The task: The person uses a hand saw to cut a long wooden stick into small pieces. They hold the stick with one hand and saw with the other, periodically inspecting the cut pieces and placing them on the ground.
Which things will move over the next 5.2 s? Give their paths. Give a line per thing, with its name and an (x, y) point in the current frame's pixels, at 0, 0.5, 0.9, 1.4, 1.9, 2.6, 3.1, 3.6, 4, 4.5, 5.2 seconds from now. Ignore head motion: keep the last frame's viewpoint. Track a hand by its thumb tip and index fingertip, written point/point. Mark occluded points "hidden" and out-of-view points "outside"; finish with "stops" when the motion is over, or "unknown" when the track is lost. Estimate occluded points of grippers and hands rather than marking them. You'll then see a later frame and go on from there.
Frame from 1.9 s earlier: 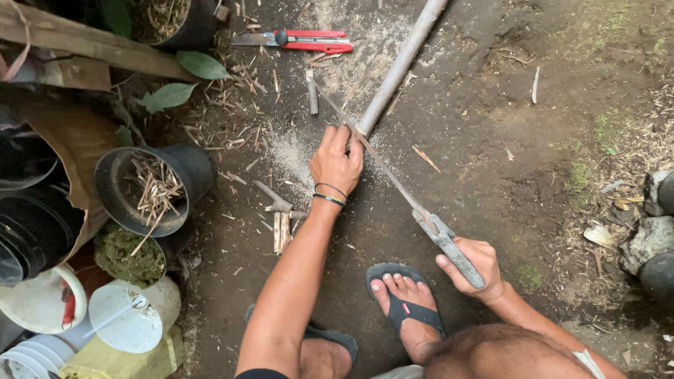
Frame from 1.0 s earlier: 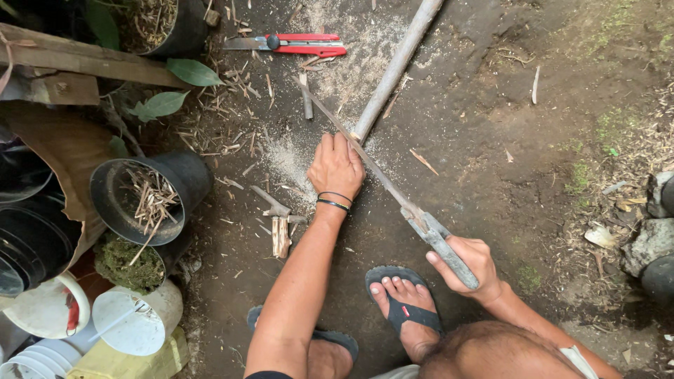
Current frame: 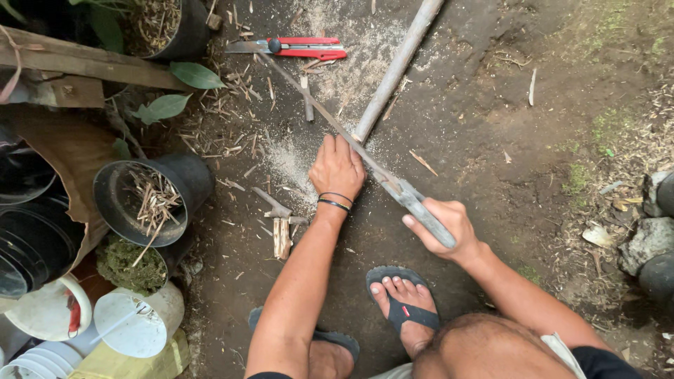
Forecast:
hand saw with gray handle: (365, 158) (358, 150) (397, 187) (394, 188) (396, 194) (383, 178) (373, 170) (378, 174) (392, 183) (393, 185) (364, 159)
right hand: (409, 218)/(423, 220) (405, 213)/(416, 214) (436, 246)/(443, 243) (429, 245)/(439, 246) (429, 248)/(437, 248) (426, 239)/(440, 243) (413, 230)/(426, 233) (420, 230)/(435, 234) (431, 243)/(442, 243) (433, 242)/(442, 243) (407, 219)/(421, 220)

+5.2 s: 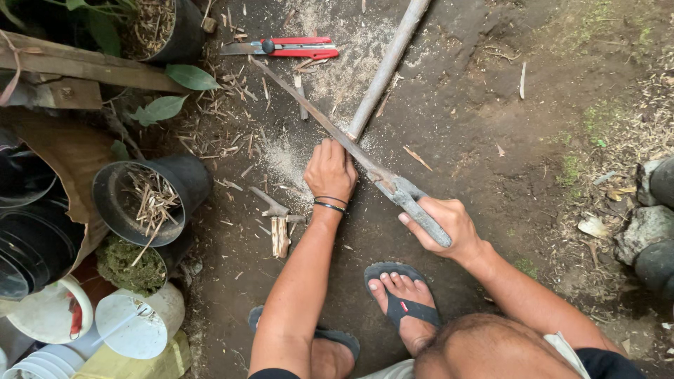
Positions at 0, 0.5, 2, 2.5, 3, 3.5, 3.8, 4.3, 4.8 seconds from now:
hand saw with gray handle: (361, 158) (366, 160) (369, 165) (369, 164) (352, 150) (348, 147) (391, 181) (387, 179) (342, 144)
right hand: (405, 217)/(419, 218) (413, 218)/(426, 218) (416, 220)/(428, 220) (416, 218)/(430, 219) (401, 203)/(416, 204) (397, 203)/(413, 204) (433, 234)/(445, 235) (429, 232)/(442, 235) (389, 200)/(405, 202)

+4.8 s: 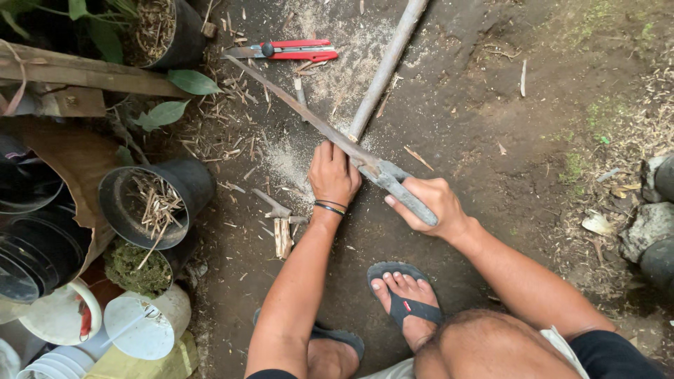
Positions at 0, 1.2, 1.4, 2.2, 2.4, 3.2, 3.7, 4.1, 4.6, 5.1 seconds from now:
hand saw with gray handle: (342, 143) (389, 178) (367, 161) (339, 140) (337, 140) (349, 149) (361, 157) (390, 180) (386, 177) (366, 161)
right hand: (390, 198)/(406, 200) (431, 231)/(444, 231) (414, 215)/(429, 216) (387, 196)/(403, 196) (384, 195)/(398, 194) (397, 204)/(413, 204) (409, 206)/(422, 207) (434, 232)/(448, 233) (428, 226)/(441, 227) (417, 213)/(431, 214)

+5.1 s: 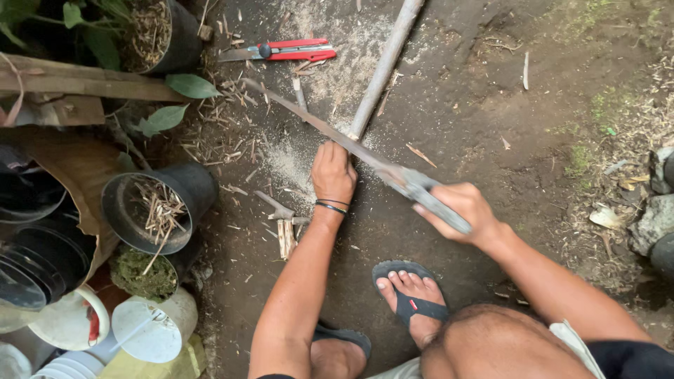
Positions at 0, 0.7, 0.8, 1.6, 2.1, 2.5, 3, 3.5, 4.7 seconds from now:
hand saw with gray handle: (368, 158) (386, 170) (371, 159) (348, 147) (333, 135) (496, 117) (500, 114) (488, 131) (488, 131)
short peeled pale wood piece: (352, 138) (351, 136) (350, 136) (351, 137) (352, 137) (344, 136) (361, 178) (383, 205) (371, 187)
left hand: (344, 150)/(342, 147) (344, 151)/(342, 146) (343, 152)/(342, 147) (347, 159)/(348, 142) (349, 153)/(347, 148) (341, 142)/(338, 136) (376, 175)/(364, 168) (402, 205)/(382, 191) (377, 187)/(351, 161)
right hand: (419, 211)/(434, 211) (433, 219)/(444, 218) (424, 211)/(436, 211) (396, 204)/(415, 205) (385, 185)/(396, 183) (483, 192)/(493, 198) (470, 215)/(483, 196) (436, 207)/(447, 193) (459, 188)/(458, 185)

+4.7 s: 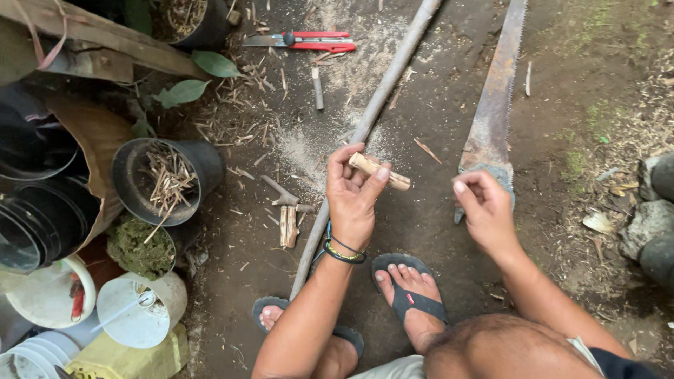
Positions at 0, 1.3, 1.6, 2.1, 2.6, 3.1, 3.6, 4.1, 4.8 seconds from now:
hand saw with gray handle: (492, 116) (492, 116) (492, 116) (492, 116) (492, 116) (492, 116) (492, 116) (489, 122) (532, 136)
short peeled pale wood piece: (379, 172) (415, 185) (415, 185) (417, 187) (426, 189) (427, 190) (417, 197) (366, 145) (356, 127)
left hand: (385, 171)/(361, 146) (418, 194)/(416, 179) (423, 196)/(418, 182) (422, 196)/(417, 180) (425, 202)/(415, 188) (422, 200)/(415, 194) (382, 175)/(389, 167) (365, 153)/(364, 143) (360, 129)/(353, 124)
right hand: (457, 184)/(455, 183) (455, 179)/(433, 175) (445, 180)/(429, 176) (445, 179)/(435, 176) (440, 187)/(433, 183) (439, 190)/(432, 185) (446, 183)/(433, 181) (461, 222)/(478, 198) (501, 225)/(528, 218)

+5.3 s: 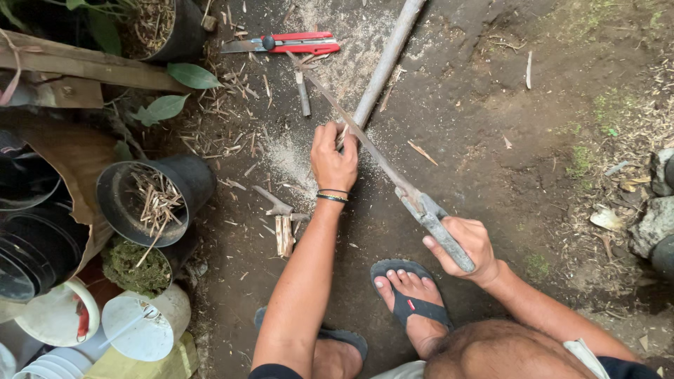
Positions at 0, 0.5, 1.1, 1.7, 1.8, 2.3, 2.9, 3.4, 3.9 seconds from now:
hand saw with gray handle: (390, 173) (402, 183) (370, 146) (357, 134) (354, 131) (352, 131) (381, 154) (379, 151) (392, 164)
short peeled pale wood piece: (343, 135) (342, 137) (345, 138) (345, 137) (345, 137) (345, 136) (345, 130) (350, 126) (348, 120)
right hand: (426, 236)/(438, 234) (446, 247)/(456, 243) (422, 208)/(430, 203) (411, 198)/(422, 198) (409, 194)/(421, 194) (404, 192)/(414, 191) (426, 216)/(434, 212) (425, 212)/(436, 211) (436, 222)/(445, 222)

